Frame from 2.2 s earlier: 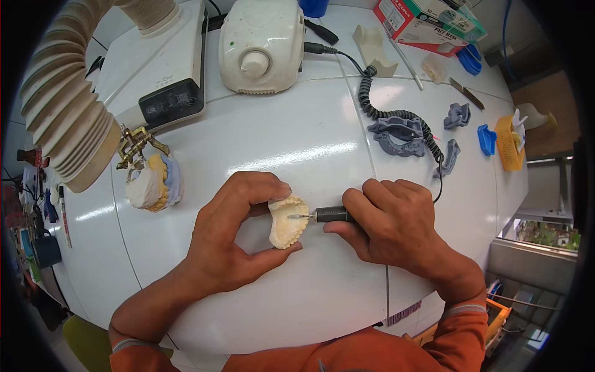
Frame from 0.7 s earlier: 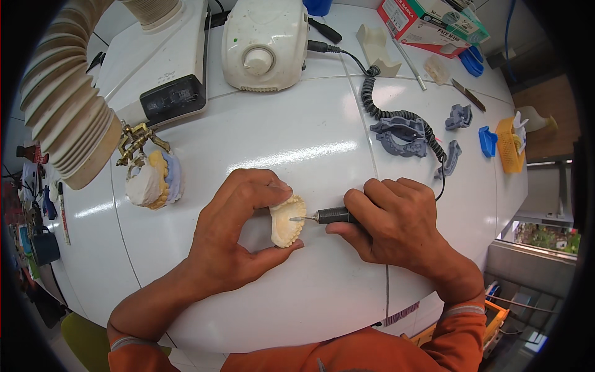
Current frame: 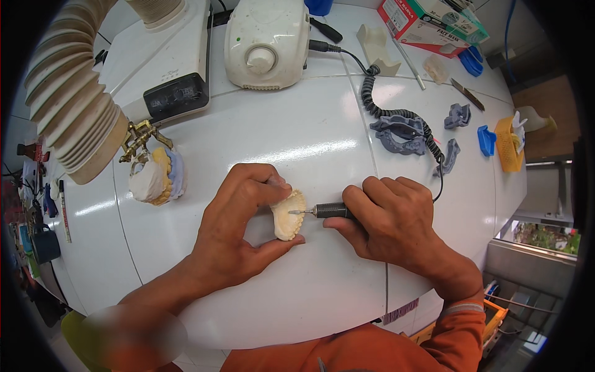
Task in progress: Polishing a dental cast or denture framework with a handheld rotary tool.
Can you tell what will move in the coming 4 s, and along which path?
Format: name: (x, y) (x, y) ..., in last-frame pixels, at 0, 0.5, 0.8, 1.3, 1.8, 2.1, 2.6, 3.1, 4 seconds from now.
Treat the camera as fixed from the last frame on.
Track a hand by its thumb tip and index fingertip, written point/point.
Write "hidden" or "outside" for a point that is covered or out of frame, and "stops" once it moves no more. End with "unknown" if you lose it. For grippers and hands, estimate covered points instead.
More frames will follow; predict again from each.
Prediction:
cream dental cast: (288, 216) (287, 213) (287, 213) (286, 209) (296, 200) (300, 206) (298, 211) (293, 220) (294, 221)
black rotary handpiece: (335, 211) (343, 205) (350, 204) (341, 236) (329, 234) (331, 223) (363, 212) (351, 207) (350, 207)
left hand: (296, 238)/(284, 196) (300, 242)/(287, 196) (296, 242)/(294, 191) (300, 243)/(294, 181) (296, 240)/(299, 181) (292, 242)/(286, 213) (305, 243)/(306, 190) (311, 250)/(288, 194) (315, 256)/(293, 195)
right hand: (326, 220)/(358, 206) (329, 219)/(358, 198) (343, 217)/(362, 197) (322, 232)/(340, 210) (323, 220)/(315, 195) (336, 210)/(315, 183) (357, 223)/(366, 197) (364, 215)/(342, 195) (354, 214)/(343, 195)

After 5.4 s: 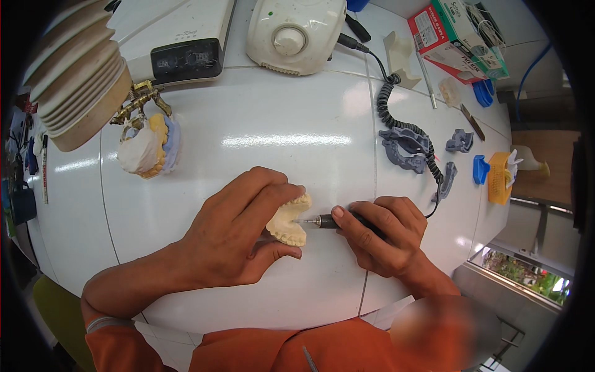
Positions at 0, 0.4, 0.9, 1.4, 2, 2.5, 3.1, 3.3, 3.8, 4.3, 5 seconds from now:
left hand: (295, 254)/(300, 191) (290, 249)/(304, 193) (291, 249)/(304, 194) (291, 249)/(305, 195) (292, 250)/(301, 194) (297, 251)/(296, 186) (299, 251)/(294, 187) (301, 252)/(293, 188) (294, 251)/(297, 189) (290, 246)/(307, 191) (288, 243)/(307, 193)
right hand: (344, 223)/(333, 208) (345, 225)/(336, 211) (346, 225)/(337, 211) (345, 224)/(336, 210) (344, 224)/(336, 209) (345, 217)/(340, 202) (347, 214)/(343, 196) (345, 215)/(340, 199) (344, 219)/(337, 204) stops

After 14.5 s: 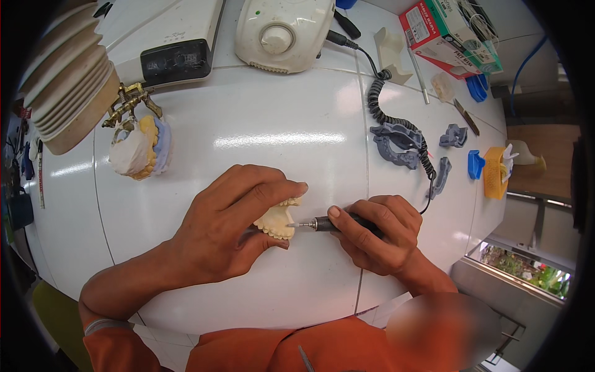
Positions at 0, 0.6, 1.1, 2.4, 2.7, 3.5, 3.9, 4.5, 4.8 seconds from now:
cream dental cast: (276, 219) (277, 219) hidden (277, 219) (277, 220) (278, 202) (276, 191) (274, 198) (276, 203)
black rotary handpiece: (335, 224) (333, 222) (334, 221) hidden (334, 224) (343, 210) (348, 180) (337, 190) (340, 189)

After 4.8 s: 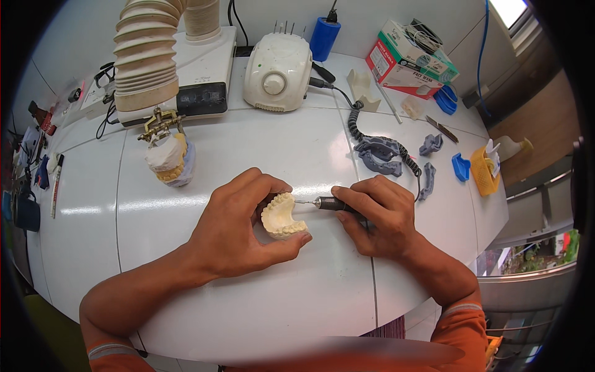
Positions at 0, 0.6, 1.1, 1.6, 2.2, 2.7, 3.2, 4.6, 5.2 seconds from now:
black rotary handpiece: (337, 204) (334, 209) (334, 210) (335, 209) (332, 215) (332, 219) (332, 218) (337, 211) (341, 212)
right hand: (341, 212)/(335, 191) (342, 218)/(333, 194) (343, 220)/(331, 198) (341, 219)/(331, 197) (340, 222)/(328, 202) (341, 222)/(329, 203) (341, 224)/(329, 204) (344, 220)/(333, 199) (346, 220)/(337, 197)

